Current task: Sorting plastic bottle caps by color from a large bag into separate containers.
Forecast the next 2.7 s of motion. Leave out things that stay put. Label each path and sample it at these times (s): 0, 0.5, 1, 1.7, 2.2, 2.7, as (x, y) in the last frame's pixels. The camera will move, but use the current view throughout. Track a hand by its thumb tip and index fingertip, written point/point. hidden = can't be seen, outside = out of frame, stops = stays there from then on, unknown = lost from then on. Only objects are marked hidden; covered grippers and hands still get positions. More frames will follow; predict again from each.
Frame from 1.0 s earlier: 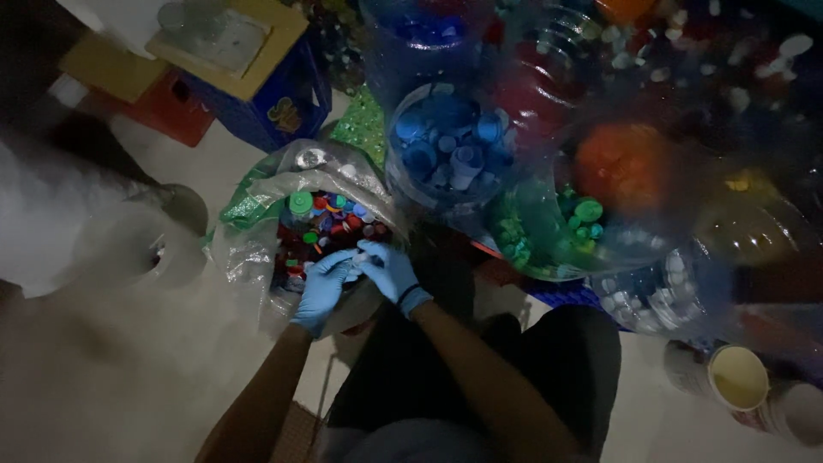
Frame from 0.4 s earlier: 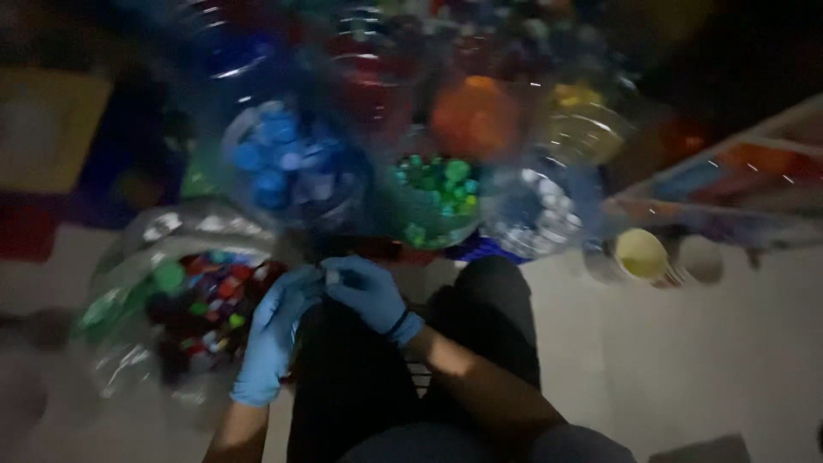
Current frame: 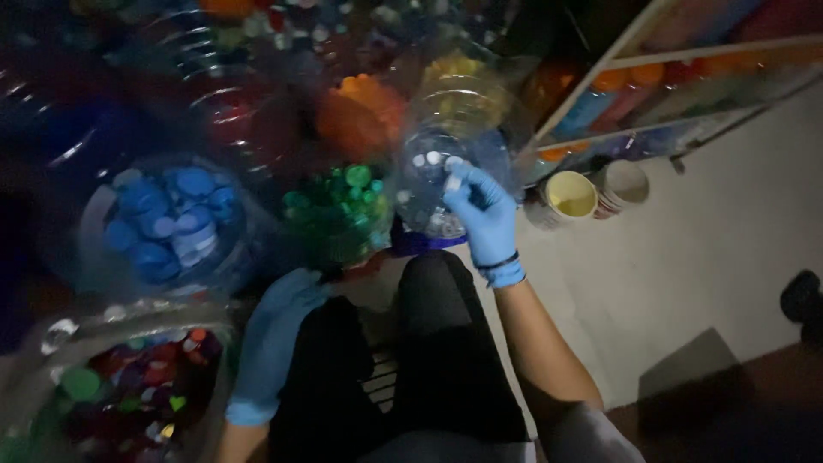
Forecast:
left hand: (320, 319)/(325, 294) (193, 369)/(191, 353) (166, 409)/(145, 398) (177, 352)/(165, 320) (138, 371)/(125, 371) (164, 397)/(158, 384)
right hand: (446, 190)/(450, 173) (496, 146)/(499, 127) (264, 299)/(251, 291) (189, 333)/(171, 331) (201, 347)/(180, 333) (189, 364)/(192, 361)

